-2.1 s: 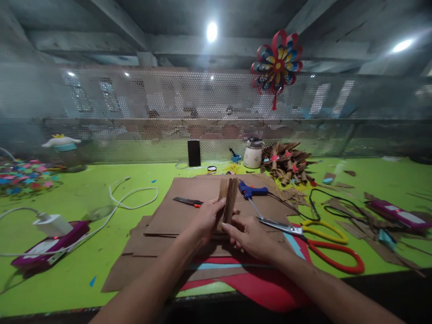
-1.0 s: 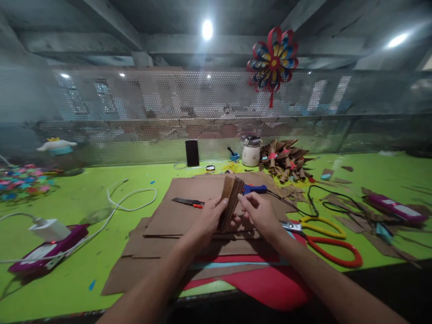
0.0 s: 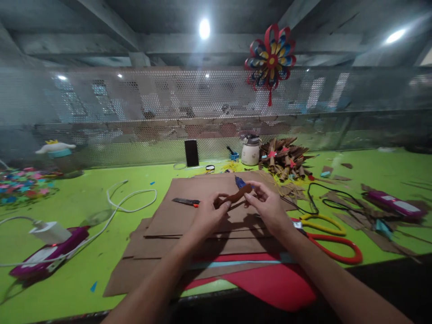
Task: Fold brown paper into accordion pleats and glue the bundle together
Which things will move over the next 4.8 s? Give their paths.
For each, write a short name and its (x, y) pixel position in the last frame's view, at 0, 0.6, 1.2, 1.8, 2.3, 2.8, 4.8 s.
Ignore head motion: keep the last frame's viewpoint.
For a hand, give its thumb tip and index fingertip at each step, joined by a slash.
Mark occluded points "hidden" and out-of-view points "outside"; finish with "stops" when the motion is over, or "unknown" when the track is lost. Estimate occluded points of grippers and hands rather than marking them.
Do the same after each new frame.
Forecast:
pleated brown paper bundle: (232, 197) (225, 190) (230, 197) (228, 196) (217, 190) (215, 193) (223, 194)
large scissors with red and yellow handles: (312, 233) (312, 233) (312, 233) (311, 229) (328, 228) (288, 232) (280, 235)
left hand: (231, 203)/(231, 197) (226, 195)/(227, 191) (231, 199)/(233, 194) (225, 197)/(226, 197) (214, 192)/(213, 192) (215, 194)/(214, 194) (223, 196)/(222, 196)
right hand: (246, 194)/(246, 184) (237, 198)/(240, 196) (238, 209)/(240, 213) (317, 228)/(315, 221) (319, 236)/(304, 217) (288, 237)/(274, 217) (279, 240)/(264, 220)

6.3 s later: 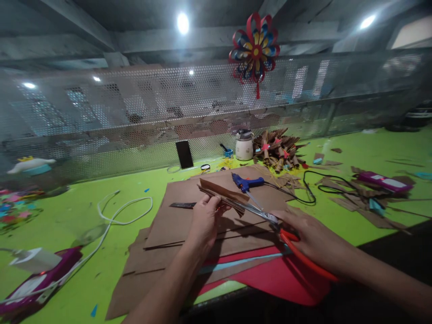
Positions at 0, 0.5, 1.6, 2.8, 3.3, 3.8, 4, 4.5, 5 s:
pleated brown paper bundle: (224, 195) (224, 196) (227, 198) (228, 203) (227, 205) (236, 209) stops
large scissors with red and yellow handles: (285, 229) (285, 229) (278, 229) (271, 231) (273, 230) (265, 227) stops
left hand: (222, 196)/(223, 195) (223, 197)/(223, 195) (227, 200)/(227, 198) (228, 204)/(228, 205) (225, 205)/(226, 206) (234, 208)/(235, 204) (233, 208)/(236, 204) (233, 208)/(233, 209) (235, 209)/(236, 208)
right hand: (283, 234)/(268, 217) (283, 235)/(267, 219) (274, 235)/(260, 219) (267, 236)/(253, 225) (274, 235)/(257, 219) (263, 234)/(250, 218) (262, 236)/(249, 221) (269, 236)/(252, 221) (267, 232)/(251, 216)

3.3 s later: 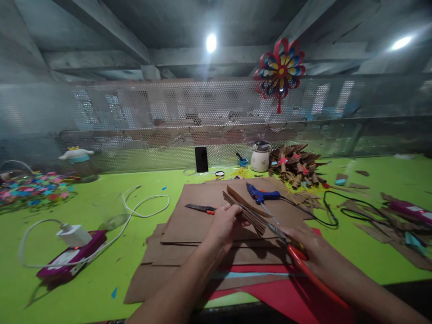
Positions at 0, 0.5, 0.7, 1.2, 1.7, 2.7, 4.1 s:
pleated brown paper bundle: (246, 211) (254, 216) (255, 217) (255, 217) (256, 218) (254, 219) (258, 221)
large scissors with red and yellow handles: (290, 245) (283, 240) (284, 240) (284, 240) (283, 240) (282, 237) (283, 242)
left hand: (244, 211)/(245, 211) (252, 214)/(254, 211) (252, 214)/(254, 211) (252, 214)/(252, 216) (254, 216)/(255, 215) (251, 217)/(252, 210) (244, 209)/(251, 209)
right hand: (292, 250)/(273, 231) (280, 246)/(266, 228) (279, 248)/(266, 231) (286, 250)/(268, 232) (284, 245)/(267, 226) (279, 242)/(265, 225) (281, 244)/(271, 235)

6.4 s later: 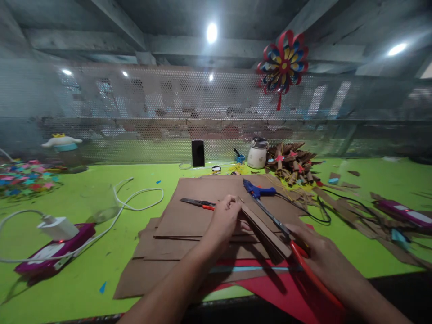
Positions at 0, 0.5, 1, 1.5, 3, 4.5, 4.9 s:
large scissors with red and yellow handles: (294, 244) (292, 243) (292, 247) (292, 247) (291, 243) (292, 250) (286, 250)

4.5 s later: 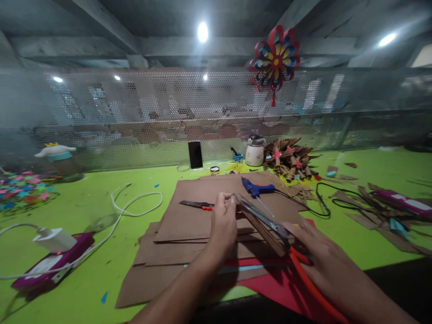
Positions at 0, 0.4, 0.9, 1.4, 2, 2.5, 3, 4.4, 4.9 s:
pleated brown paper bundle: (259, 227) (258, 226) (251, 225) (237, 243) (246, 217) (245, 219) (251, 224) (246, 218) (248, 218)
large scissors with red and yellow handles: (292, 247) (287, 246) (294, 225) (264, 198) (259, 186) (263, 185) (262, 188) (272, 192) (271, 195)
left hand: (237, 197)/(237, 201) (237, 196)/(236, 202) (234, 197)/(234, 201) (251, 204)/(249, 194) (259, 216)/(253, 215) (251, 207)/(256, 210) (257, 212)/(261, 214) (250, 208)/(257, 219) (252, 209)/(259, 217)
right hand: (299, 252)/(280, 228) (293, 250)/(276, 228) (289, 231)/(278, 215) (254, 210)/(247, 197) (251, 197)/(247, 185) (258, 190)/(252, 191) (254, 197)/(251, 187) (264, 207)/(255, 177) (262, 209)/(251, 182)

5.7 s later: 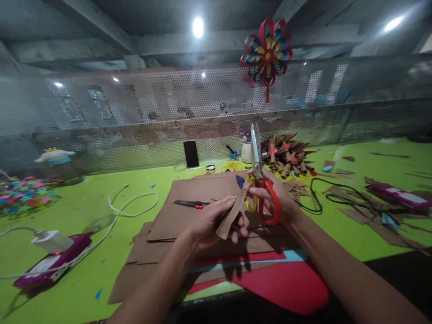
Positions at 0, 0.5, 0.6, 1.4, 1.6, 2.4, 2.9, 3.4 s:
pleated brown paper bundle: (234, 212) (230, 211) (229, 210) (218, 191) (215, 195) (218, 200) (217, 195) (218, 190)
large scissors with red and yellow handles: (261, 183) (255, 188) (257, 184) (246, 195) (244, 197) (243, 201) (241, 200) (244, 198)
left hand: (233, 200)/(245, 202) (232, 202)/(242, 200) (226, 195)/(241, 197) (227, 196)/(223, 190) (220, 196)/(221, 193) (207, 191)/(208, 191) (218, 194)/(220, 193) (218, 190)/(218, 189)
right hand: (251, 192)/(250, 175) (248, 198)/(244, 179) (250, 195)/(247, 176) (237, 198)/(240, 185) (233, 203)/(238, 190) (233, 208)/(235, 193) (235, 206)/(232, 199) (238, 204)/(235, 198)

